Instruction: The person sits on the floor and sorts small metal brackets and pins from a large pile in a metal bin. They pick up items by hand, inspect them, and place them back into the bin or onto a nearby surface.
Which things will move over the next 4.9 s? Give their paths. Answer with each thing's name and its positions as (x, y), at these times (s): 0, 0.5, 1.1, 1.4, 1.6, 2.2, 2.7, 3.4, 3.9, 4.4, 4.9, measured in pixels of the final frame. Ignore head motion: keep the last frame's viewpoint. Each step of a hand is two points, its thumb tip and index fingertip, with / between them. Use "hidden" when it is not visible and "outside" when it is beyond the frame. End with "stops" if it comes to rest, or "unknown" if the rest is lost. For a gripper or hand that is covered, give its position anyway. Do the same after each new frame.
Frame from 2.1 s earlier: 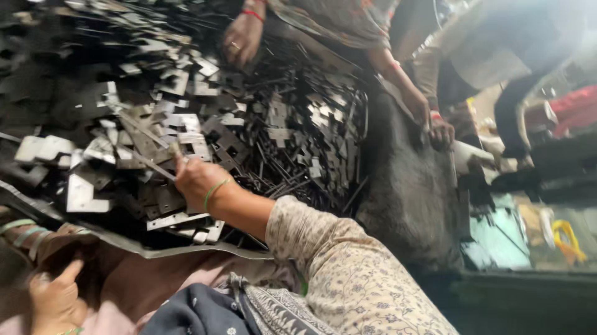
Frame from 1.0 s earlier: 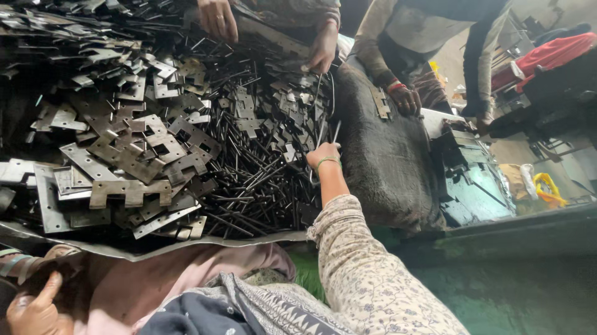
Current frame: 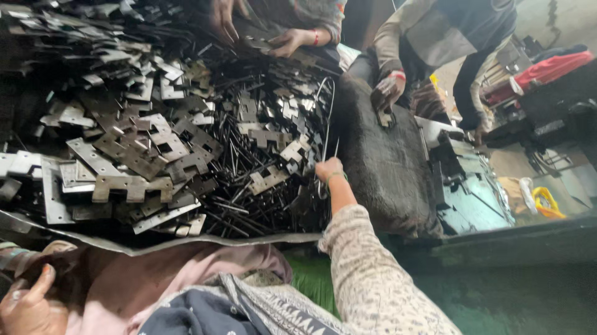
bent metal wire tongs: (328, 149) (319, 190) (107, 103) outside stops
notched metal hinge plate: hidden hidden hidden hidden hidden hidden (110, 176) (96, 209) (172, 235) (304, 162) (371, 184)
left hand: (57, 252)/(52, 254) (77, 240)/(73, 244) (95, 236)/(87, 226) (136, 221)/(126, 203) (148, 210)/(138, 184) (112, 194)/(121, 182) (127, 178)/(132, 169) (79, 195)/(78, 191) (124, 198)/(176, 190) (199, 165)/(182, 156) (169, 173)/(159, 165)
right hand: (322, 164)/(329, 164) (333, 223)/(340, 195) (175, 140)/(175, 101) (172, 167)/(159, 124) (284, 202)/(280, 173) (245, 212)/(226, 192) (298, 167)/(296, 161) (230, 210)/(214, 203) (215, 210)/(205, 192) (326, 182)/(320, 172) (326, 187)/(318, 171)

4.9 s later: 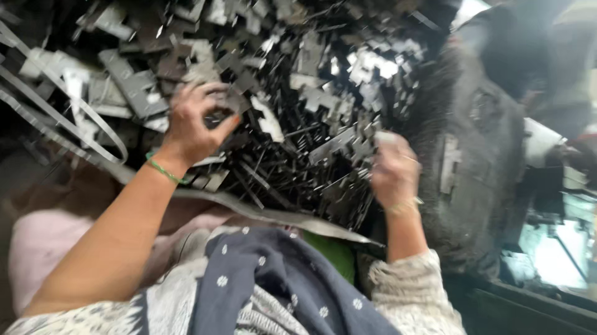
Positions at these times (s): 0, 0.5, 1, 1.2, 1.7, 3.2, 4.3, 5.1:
notched metal hinge plate: hidden hidden (186, 116) (130, 105) (256, 183) (435, 191) (435, 191) hidden
notched metal hinge plate: hidden (345, 159) (348, 160) (357, 150) (263, 189) (437, 192) (437, 192) hidden
notched metal hinge plate: hidden hidden hidden hidden hidden (298, 140) (320, 176) (465, 163)
left hand: (231, 117)/(223, 107) (227, 143)/(224, 140) (194, 119)/(201, 115) (145, 96)/(158, 97) (254, 151)/(271, 156) (229, 133)/(234, 118) (239, 151)/(223, 129) (219, 125)/(212, 122)
right hand: (383, 167)/(379, 148) (342, 166)/(341, 152) (361, 175)/(368, 155) (359, 176)/(362, 154) (276, 197)/(278, 170) (368, 118)/(345, 125) (351, 177)/(351, 154) (441, 174)/(453, 163)

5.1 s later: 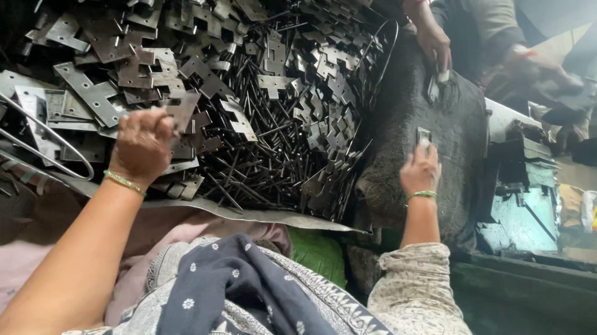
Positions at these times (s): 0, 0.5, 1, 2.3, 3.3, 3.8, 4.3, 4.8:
notched metal hinge plate: (424, 141) (414, 164) (414, 164) (414, 164) (414, 164) (414, 164) hidden hidden
notched metal hinge plate: (177, 112) (68, 105) (205, 153) (459, 154) (435, 170) stops
notched metal hinge plate: hidden hidden hidden hidden (126, 149) (212, 149) (231, 171) (162, 165)
notched metal hinge plate: hidden hidden hidden hidden (319, 151) (323, 173) (316, 182) (287, 150)
left hand: (176, 127)/(168, 124) (74, 59)/(100, 59) (201, 142)/(206, 140) (187, 132)/(153, 95) (161, 148)/(162, 104) (221, 157)/(210, 154) (227, 178)/(228, 171) (181, 136)/(193, 148)
right hand: (410, 154)/(420, 142) (334, 133)/(345, 127) (304, 194)/(304, 161) (461, 170)/(471, 158) (318, 146)/(327, 136) (338, 162)/(340, 152) (335, 172)/(337, 161) (305, 165)/(305, 147)

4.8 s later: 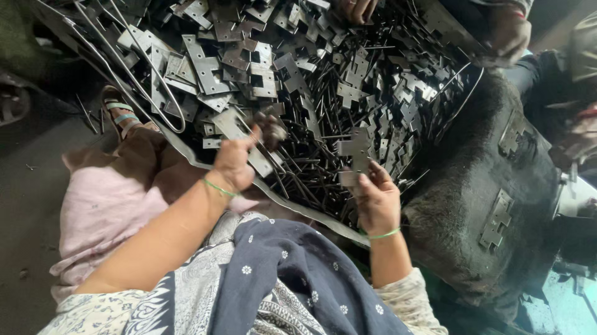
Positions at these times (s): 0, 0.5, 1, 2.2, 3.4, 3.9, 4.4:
notched metal hinge plate: (243, 141) (341, 167) hidden (506, 218) (506, 218) (506, 218) hidden
notched metal hinge plate: (356, 156) (339, 170) hidden (506, 218) (506, 218) (506, 218) hidden
notched metal hinge plate: hidden hidden hidden (302, 178) (258, 139) (251, 142) (300, 186)
notched metal hinge plate: hidden hidden hidden hidden (354, 119) (358, 129) (303, 186)
left hand: (257, 121)/(263, 134) (312, 168)/(300, 141) (232, 121)/(230, 116) (281, 173)/(286, 173) (266, 143)/(265, 135) (265, 145)/(265, 138) (283, 148)/(317, 155)
right hand: (362, 176)/(364, 159) (344, 188)/(344, 164) (466, 208)/(489, 187) (401, 210)/(397, 197) (347, 153)/(359, 127) (373, 155)/(375, 142) (318, 184)/(297, 167)

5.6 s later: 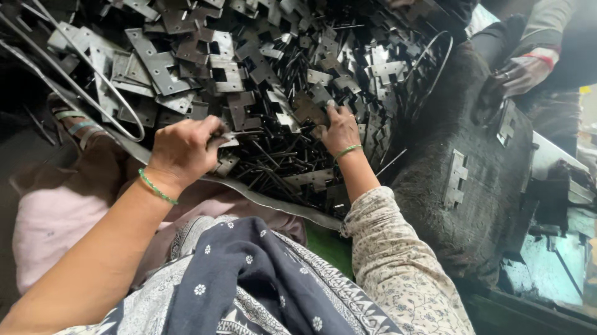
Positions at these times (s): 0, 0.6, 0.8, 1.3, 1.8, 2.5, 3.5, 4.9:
notched metal hinge plate: (224, 140) (227, 107) (278, 168) (273, 174) (278, 180) (462, 161) (461, 197) hidden
notched metal hinge plate: (312, 107) (344, 134) (371, 134) (364, 158) (282, 183) (462, 161) (461, 197) hidden
notched metal hinge plate: hidden hidden hidden hidden hidden hidden (367, 173) (298, 155)
left hand: (219, 140)/(218, 133) (256, 117)/(261, 108) (271, 161)/(270, 161) (270, 168)/(278, 164) (277, 146)/(303, 168) (219, 130)/(217, 121) (270, 150)/(284, 140) (301, 184)/(293, 149)
right hand: (321, 127)/(330, 102) (361, 143)/(362, 130) (383, 142)/(382, 136) (363, 171)/(362, 155) (295, 200)/(296, 168) (449, 175)/(466, 161) (377, 173)/(377, 168) (309, 185)/(308, 158)

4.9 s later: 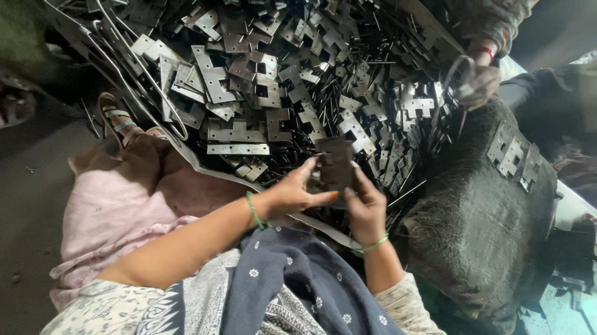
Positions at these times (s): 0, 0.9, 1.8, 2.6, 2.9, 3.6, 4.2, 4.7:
notched metal hinge plate: (334, 166) (486, 220) (486, 220) (486, 220) (486, 220) hidden hidden hidden
notched metal hinge plate: hidden hidden (280, 91) (274, 149) (314, 185) (496, 190) (480, 198) (480, 198)
notched metal hinge plate: hidden (356, 132) (391, 193) (377, 187) (319, 194) (496, 190) (480, 198) (480, 198)
notched metal hinge plate: hidden hidden hidden (228, 151) (228, 151) (272, 145) (311, 162) (257, 130)
left hand: (331, 194)/(325, 161) (263, 156)/(262, 138) (293, 115)/(311, 76) (287, 129)/(290, 129) (329, 167)/(335, 177) (233, 151)/(244, 139) (281, 152)/(294, 143) (204, 94)/(224, 85)
right hand: (337, 196)/(339, 171) (365, 149)/(369, 126) (389, 196)/(411, 180) (373, 199)/(384, 173) (320, 212)/(320, 187) (485, 211)/(510, 188) (348, 213)/(344, 198) (323, 214)/(317, 193)

